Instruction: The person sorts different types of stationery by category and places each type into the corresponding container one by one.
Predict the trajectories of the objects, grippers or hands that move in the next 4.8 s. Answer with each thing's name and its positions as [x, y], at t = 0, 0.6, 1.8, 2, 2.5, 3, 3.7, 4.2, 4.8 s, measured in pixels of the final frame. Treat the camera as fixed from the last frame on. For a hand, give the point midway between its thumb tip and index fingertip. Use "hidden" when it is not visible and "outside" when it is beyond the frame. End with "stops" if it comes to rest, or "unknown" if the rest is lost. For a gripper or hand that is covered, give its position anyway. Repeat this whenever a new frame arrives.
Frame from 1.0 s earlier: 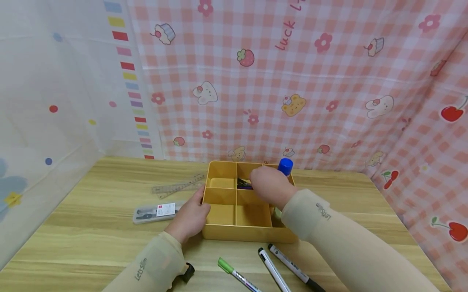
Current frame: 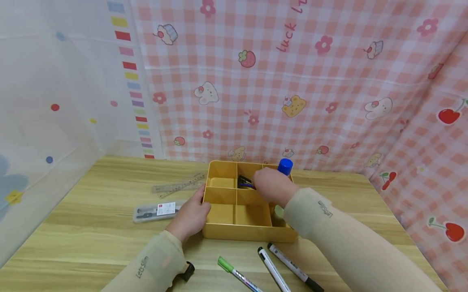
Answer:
right hand: [256, 188] [254, 183] [294, 243] [295, 248] [294, 256] [295, 263] [297, 267] stops

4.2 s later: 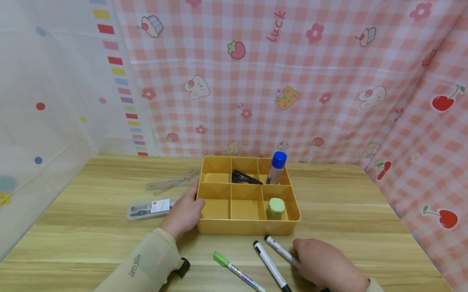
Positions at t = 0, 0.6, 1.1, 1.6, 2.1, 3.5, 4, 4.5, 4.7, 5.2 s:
white marker with black cap: [292, 260] [292, 259] [292, 257] [291, 256] [289, 254] [279, 246] [278, 243] stops
right hand: [292, 259] [295, 257] [295, 257] [294, 255] [293, 254] [281, 250] stops

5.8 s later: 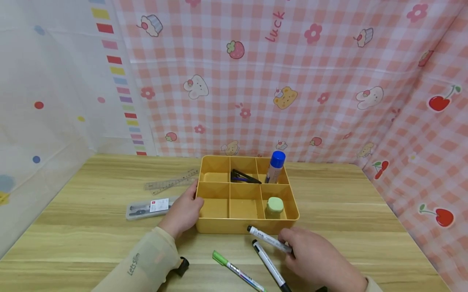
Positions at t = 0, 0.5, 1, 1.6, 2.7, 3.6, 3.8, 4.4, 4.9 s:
white marker with black cap: [276, 243] [276, 242] [276, 242] [271, 233] [267, 215] [255, 214] [253, 213] stops
right hand: [280, 248] [281, 248] [280, 246] [276, 236] [269, 217] [261, 213] [260, 214] stops

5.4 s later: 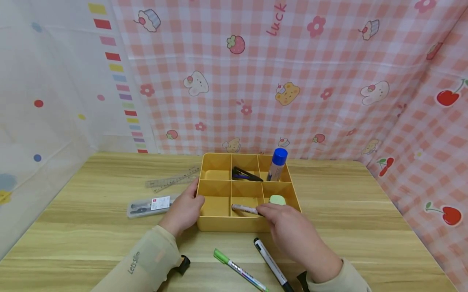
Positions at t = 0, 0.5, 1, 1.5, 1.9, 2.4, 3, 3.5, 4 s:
right hand: [257, 210] [259, 211] [257, 211] [259, 213] [261, 214] [253, 241] [256, 270] [256, 276] [256, 267]

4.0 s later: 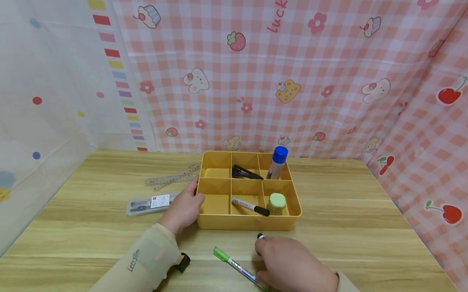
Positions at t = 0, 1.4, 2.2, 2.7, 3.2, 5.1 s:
marker with green cap: [240, 268] [240, 267] [242, 262] [242, 232] [247, 216] [255, 208]
right hand: [256, 265] [251, 276] [255, 265] [258, 239] [260, 226] [268, 212]

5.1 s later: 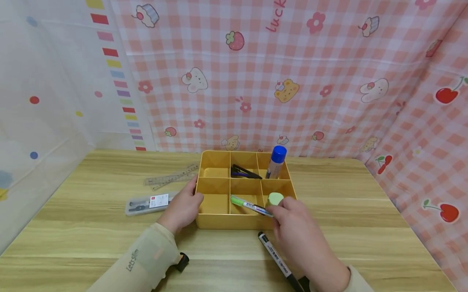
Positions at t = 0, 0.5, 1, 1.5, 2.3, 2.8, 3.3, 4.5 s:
thick white marker with black cap: [281, 263] [281, 263] [281, 263] [281, 263] [281, 263] [269, 250] [269, 250] [259, 235]
right hand: [267, 212] [263, 217] [262, 217] [260, 216] [269, 247] [273, 258] [272, 254] [255, 237]

